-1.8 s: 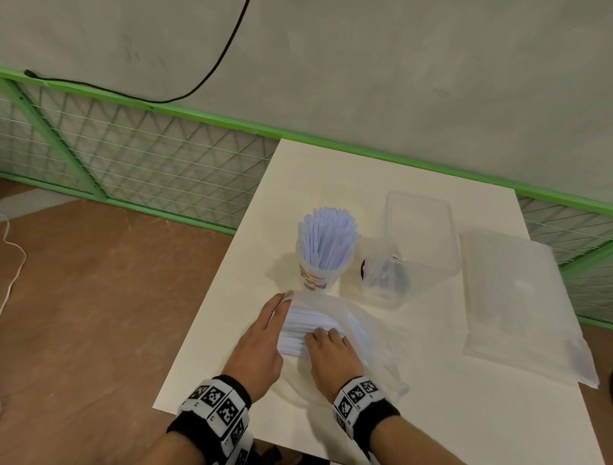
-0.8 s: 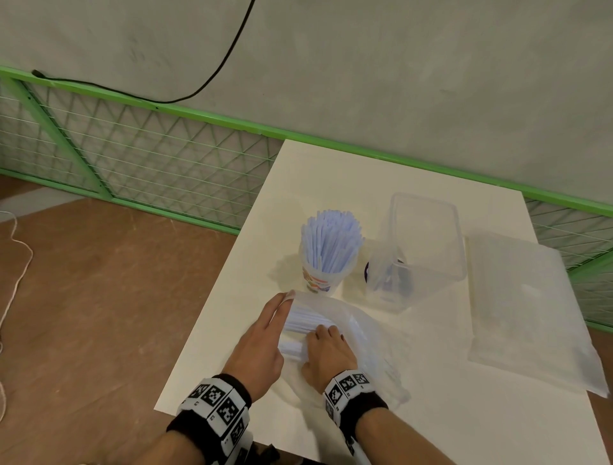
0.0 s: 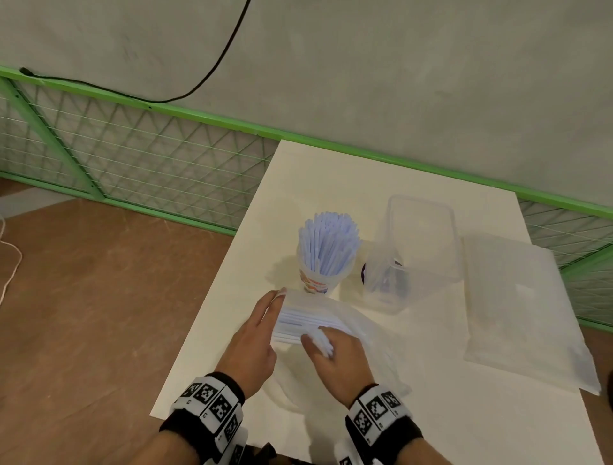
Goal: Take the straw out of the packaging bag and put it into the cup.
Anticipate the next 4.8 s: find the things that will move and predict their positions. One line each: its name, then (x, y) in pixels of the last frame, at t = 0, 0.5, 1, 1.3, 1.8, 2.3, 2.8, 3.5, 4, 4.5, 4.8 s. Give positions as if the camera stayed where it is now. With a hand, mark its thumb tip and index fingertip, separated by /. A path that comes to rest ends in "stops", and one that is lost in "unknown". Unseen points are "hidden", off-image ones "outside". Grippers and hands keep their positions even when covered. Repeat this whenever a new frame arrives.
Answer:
bunch of pale blue straws: (326, 346) (339, 348) (371, 236) (351, 223) hidden hidden hidden hidden hidden hidden hidden
left hand: (264, 349)/(284, 291) (266, 349)/(287, 290) (266, 351)/(287, 293) (264, 352)/(286, 295) (263, 354)/(287, 294) (264, 353)/(288, 294) (261, 355)/(285, 296) (262, 353)/(286, 294) (265, 353)/(287, 293) (273, 357)/(286, 291) (272, 354)/(284, 290)
right hand: (305, 338)/(320, 356) (327, 344)/(342, 360) (360, 226)/(358, 229) (340, 214)/(339, 218) (335, 228)/(366, 178) (320, 253)/(330, 210) (326, 239)/(319, 215) (307, 249)/(302, 225) (317, 267)/(305, 264) (313, 366)/(304, 335) (312, 348)/(304, 337)

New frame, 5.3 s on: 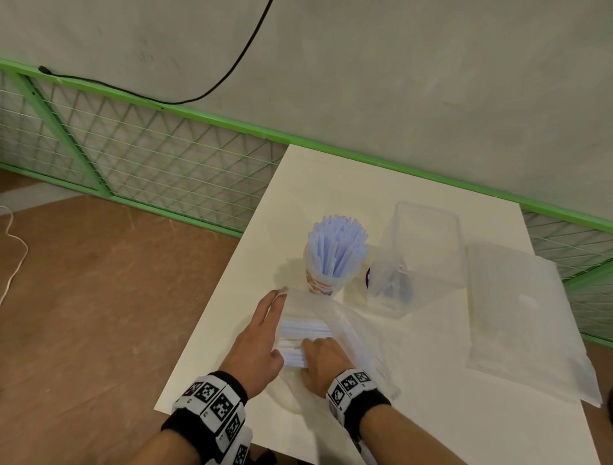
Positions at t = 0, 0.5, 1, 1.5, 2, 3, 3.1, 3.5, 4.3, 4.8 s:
bunch of pale blue straws: (306, 359) (340, 343) (345, 346) (384, 259) (373, 228) hidden hidden hidden hidden hidden
right hand: (307, 363)/(309, 353) (314, 333)/(320, 343) (325, 331)/(336, 352) (371, 240)/(362, 250) (363, 208)/(356, 218) (341, 248)/(337, 225) (342, 247)/(333, 228) (350, 260)/(337, 238) (308, 271)/(306, 239) (313, 258)/(322, 214)

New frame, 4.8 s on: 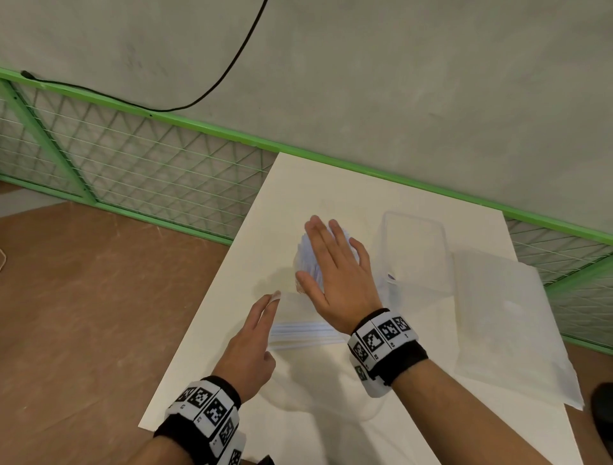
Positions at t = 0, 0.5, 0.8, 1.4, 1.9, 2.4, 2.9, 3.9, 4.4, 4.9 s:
bunch of pale blue straws: (306, 335) (306, 335) (333, 340) (305, 351) (352, 361) (410, 319) (381, 340) (365, 243) (351, 240) hidden
left hand: (264, 356)/(280, 293) (264, 362)/(284, 299) (273, 366)/(295, 299) (261, 359)/(279, 293) (291, 384)/(291, 328) (233, 409)/(263, 388) (283, 384)/(296, 339) (336, 250)/(346, 242) (332, 236)/(348, 214) (336, 259)/(348, 253)
right hand: (302, 269)/(311, 225) (298, 341)/(289, 341) (295, 354)/(286, 326) (294, 341)/(303, 346) (326, 349)/(327, 363) (386, 303)/(386, 315) (358, 333)/(373, 351) (333, 255)/(338, 257) (309, 271)/(331, 239) (351, 263)/(344, 243)

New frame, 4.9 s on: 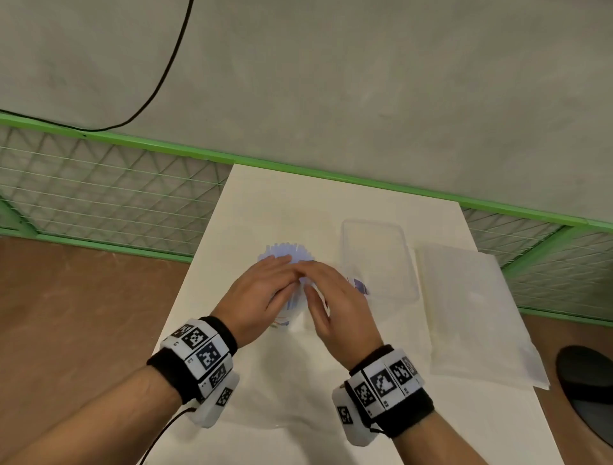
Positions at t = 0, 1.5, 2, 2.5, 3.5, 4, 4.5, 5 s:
left hand: (293, 282)/(307, 272) (285, 279)/(296, 270) (286, 284)/(294, 277) (285, 279)/(288, 276) (281, 298)/(285, 270) (251, 324)/(266, 270) unknown
right hand: (308, 285)/(300, 265) (303, 291)/(299, 285) (305, 304)/(301, 300) (300, 296)/(301, 291) (299, 307)/(300, 268) (305, 333)/(289, 287) unknown

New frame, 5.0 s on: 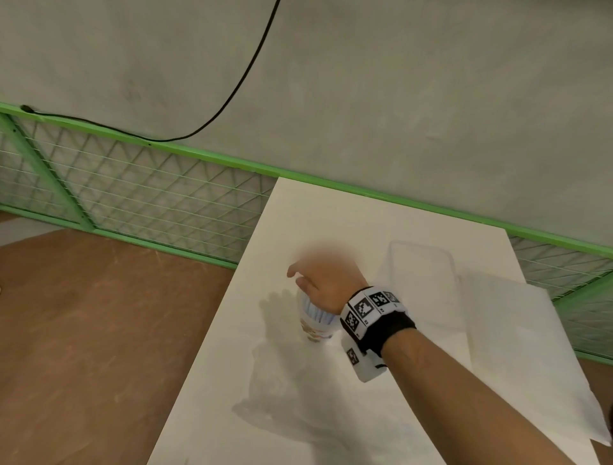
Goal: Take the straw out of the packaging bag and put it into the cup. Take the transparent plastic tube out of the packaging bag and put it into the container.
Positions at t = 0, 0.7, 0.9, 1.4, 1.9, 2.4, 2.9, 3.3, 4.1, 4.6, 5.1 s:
thin clear straw packaging bag: (324, 401) (324, 401) (324, 401) (362, 420) (401, 439) stops
bag of transparent plastic tubes: (527, 347) (527, 347) (527, 347) (527, 347) (527, 347) hidden hidden hidden (471, 405) (461, 395) (491, 412)

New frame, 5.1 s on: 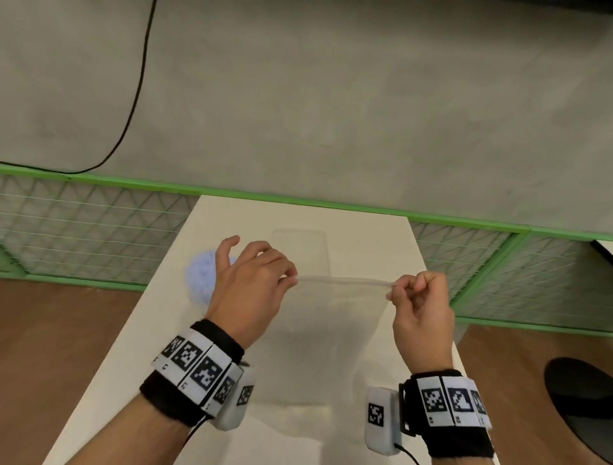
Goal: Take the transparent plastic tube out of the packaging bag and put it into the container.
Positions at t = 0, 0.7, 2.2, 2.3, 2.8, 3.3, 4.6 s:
bag of transparent plastic tubes: (308, 337) (294, 330) (303, 361) (303, 359) (303, 359) (300, 360) (297, 348)
left hand: (294, 277)/(291, 282) (233, 273)/(240, 270) (260, 326)/(277, 328) (275, 322)/(280, 327) (279, 320)/(289, 325) (257, 337)/(287, 332) (255, 346)/(264, 351)
right hand: (400, 292)/(412, 295) (390, 282)/(389, 275) (319, 324)/(318, 333) (316, 326)/(320, 337) (322, 328)/(321, 331) (360, 366)/(324, 325) (325, 359)/(333, 340)

